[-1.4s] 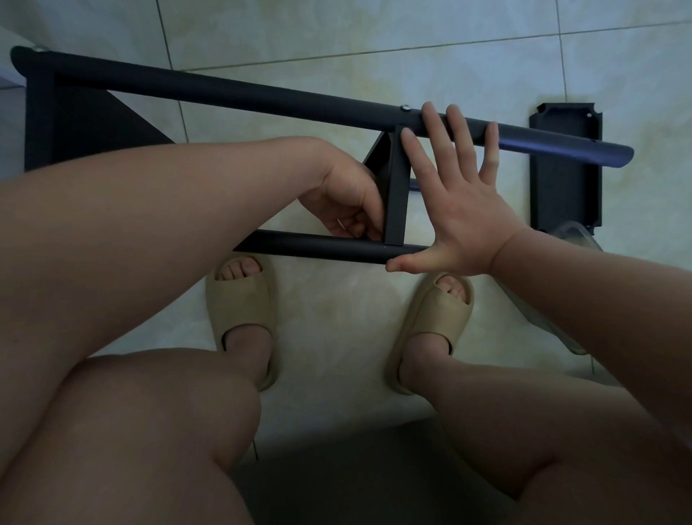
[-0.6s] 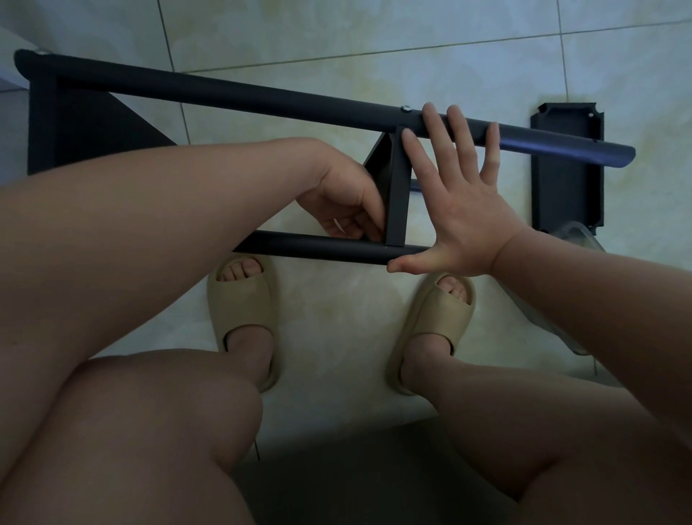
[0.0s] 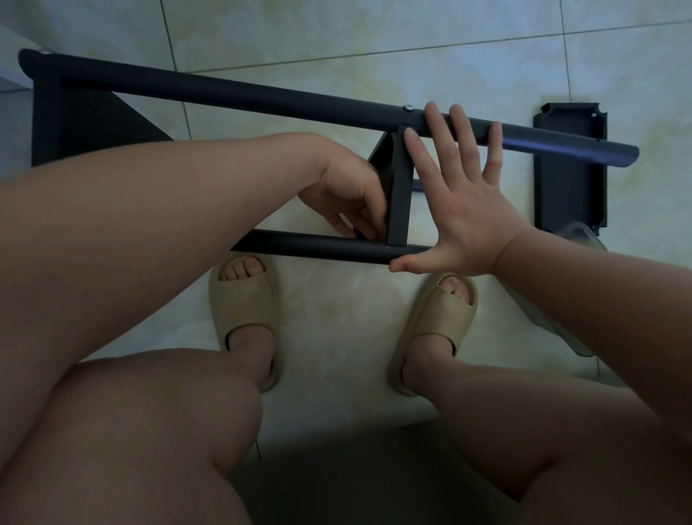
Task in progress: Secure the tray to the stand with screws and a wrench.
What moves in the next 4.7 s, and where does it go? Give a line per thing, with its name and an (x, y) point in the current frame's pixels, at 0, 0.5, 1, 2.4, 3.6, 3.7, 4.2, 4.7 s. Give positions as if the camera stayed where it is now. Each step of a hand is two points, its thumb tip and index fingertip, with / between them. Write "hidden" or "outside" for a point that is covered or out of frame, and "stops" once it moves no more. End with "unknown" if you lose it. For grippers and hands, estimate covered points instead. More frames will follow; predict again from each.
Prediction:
black metal stand with shelves: (327, 161) (332, 105) (330, 131) (311, 149) (280, 100) stops
silver screw: hidden hidden hidden hidden hidden hidden (554, 262) (521, 216)
left hand: (382, 231)/(394, 234) (345, 141)/(315, 159) (331, 116)/(322, 109) (309, 46)/(309, 15) (533, 267)/(525, 255) (531, 266)/(527, 260) (537, 268)/(525, 257) (438, 192)/(437, 186)
right hand: (381, 259)/(408, 134) (378, 169)/(412, 31) (429, 165)/(434, 95) (369, 69)/(379, 13) (547, 295)/(549, 278) (543, 289)/(548, 270) (553, 265)/(557, 267) (517, 223)/(518, 220)

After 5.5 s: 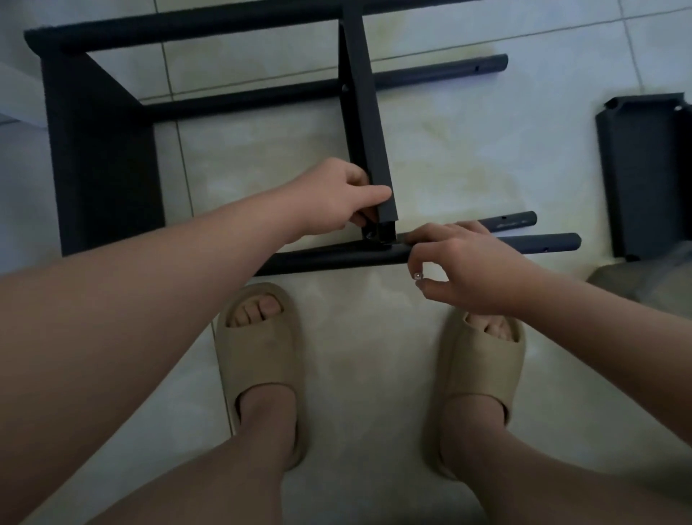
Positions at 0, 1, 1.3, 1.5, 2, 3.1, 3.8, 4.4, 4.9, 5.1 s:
silver screw: (418, 280) (426, 255) (438, 246) (425, 251) (405, 252) (390, 246) (388, 242) (388, 239) stops
left hand: (385, 189)/(377, 207) (384, 190)/(373, 212) (380, 190)/(368, 205) (365, 217)/(362, 222) (370, 218)/(381, 219) (369, 221)/(385, 220) (368, 223)/(382, 221) (366, 224)/(380, 219) (384, 200)/(373, 219) (380, 199)/(369, 220)
right hand: (415, 280)/(412, 277) (432, 263)/(429, 256) (446, 254)/(439, 251) (433, 258)/(430, 254) (407, 260)/(418, 256) (394, 253)/(393, 250) (392, 248)/(397, 252) (392, 239)/(397, 249) (386, 239)/(396, 224) (385, 236)/(402, 214)

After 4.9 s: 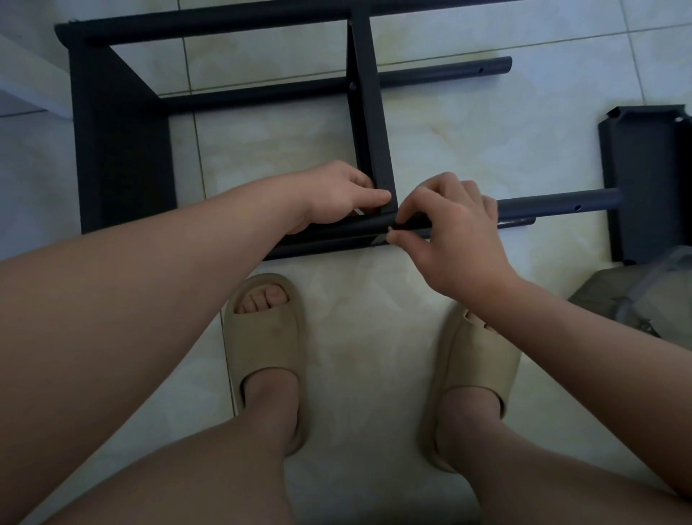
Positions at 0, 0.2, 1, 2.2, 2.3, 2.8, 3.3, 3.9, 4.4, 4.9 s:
black metal stand with shelves: (327, 128) (326, 128) (327, 124) (325, 124) (324, 124) (323, 124) (324, 122) (320, 124) (297, 101) (297, 101)
left hand: (391, 194)/(379, 212) (387, 194)/(375, 214) (388, 190)/(378, 208) (384, 190)/(378, 204) (384, 191)/(377, 206) (384, 187)/(380, 203) (386, 186)/(380, 204) (387, 173)/(373, 192) (589, 223)/(535, 221) (663, 320)/(633, 279)
right hand: (391, 231)/(401, 217) (390, 228)/(407, 208) (394, 232)/(394, 234) (381, 234)/(392, 234) (381, 232)/(394, 226) (385, 235)/(402, 222) (389, 223)/(406, 210) (384, 239)/(402, 194) outside (679, 344)/(685, 307)

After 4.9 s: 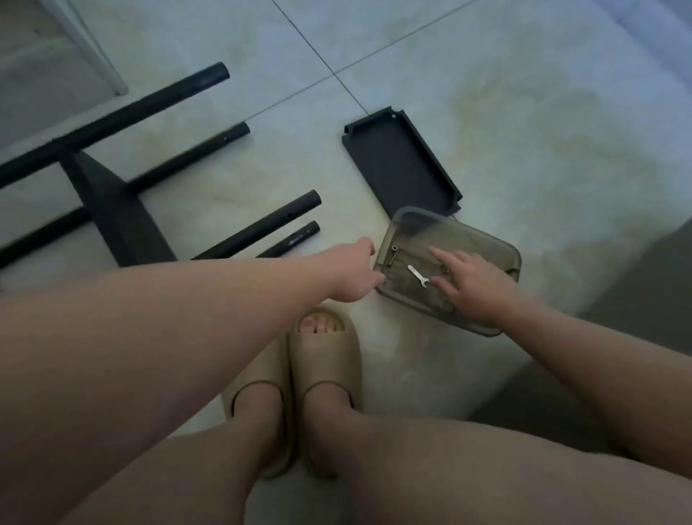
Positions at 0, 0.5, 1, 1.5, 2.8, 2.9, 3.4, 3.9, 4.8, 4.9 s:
black metal stand with shelves: (108, 217) (108, 217) (108, 217) (108, 217) (156, 229) (156, 227) (166, 234) (180, 238) stops
silver screw: (147, 300) (147, 300) (147, 300) (147, 300) (147, 300) (147, 299) (155, 317) stops
small metal nut: (395, 249) (395, 249) (399, 241) (404, 231) hidden hidden hidden hidden hidden hidden
left hand: (384, 272)/(370, 249) (383, 270)/(383, 268) (383, 270)/(384, 268) (363, 232)/(362, 241) (88, 275)/(111, 272) (129, 291)/(147, 281) (145, 305)/(170, 295) (151, 309)/(160, 302) (161, 293)/(167, 293) (162, 296)/(170, 292)
right hand: (432, 277)/(431, 248) (403, 257)/(395, 243) (399, 251)/(396, 253) (410, 236)/(411, 239) (142, 302)/(153, 271) (145, 306)/(159, 278) (154, 319)/(169, 294) (147, 321)/(132, 254) stops

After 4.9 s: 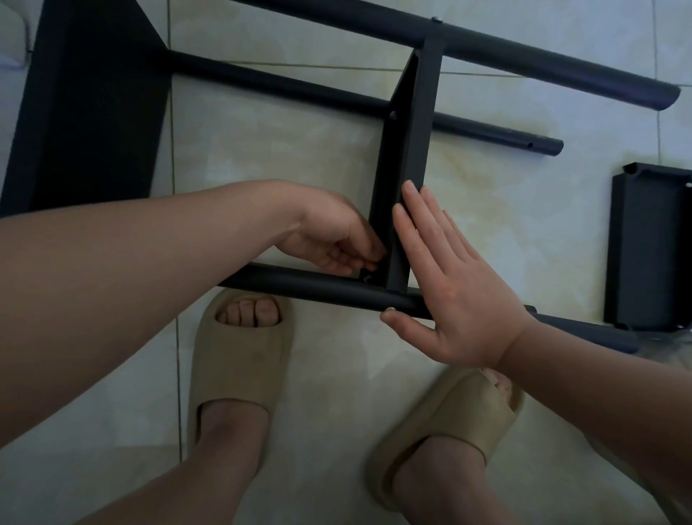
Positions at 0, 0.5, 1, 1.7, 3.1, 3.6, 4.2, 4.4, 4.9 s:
left hand: (372, 257)/(385, 259) (374, 277)/(386, 279) (379, 271)/(388, 277) (383, 273)/(387, 280) (383, 275)/(390, 282) (377, 276)/(388, 284) (383, 278)/(392, 288) (379, 279)/(389, 284) (377, 277)/(388, 285)

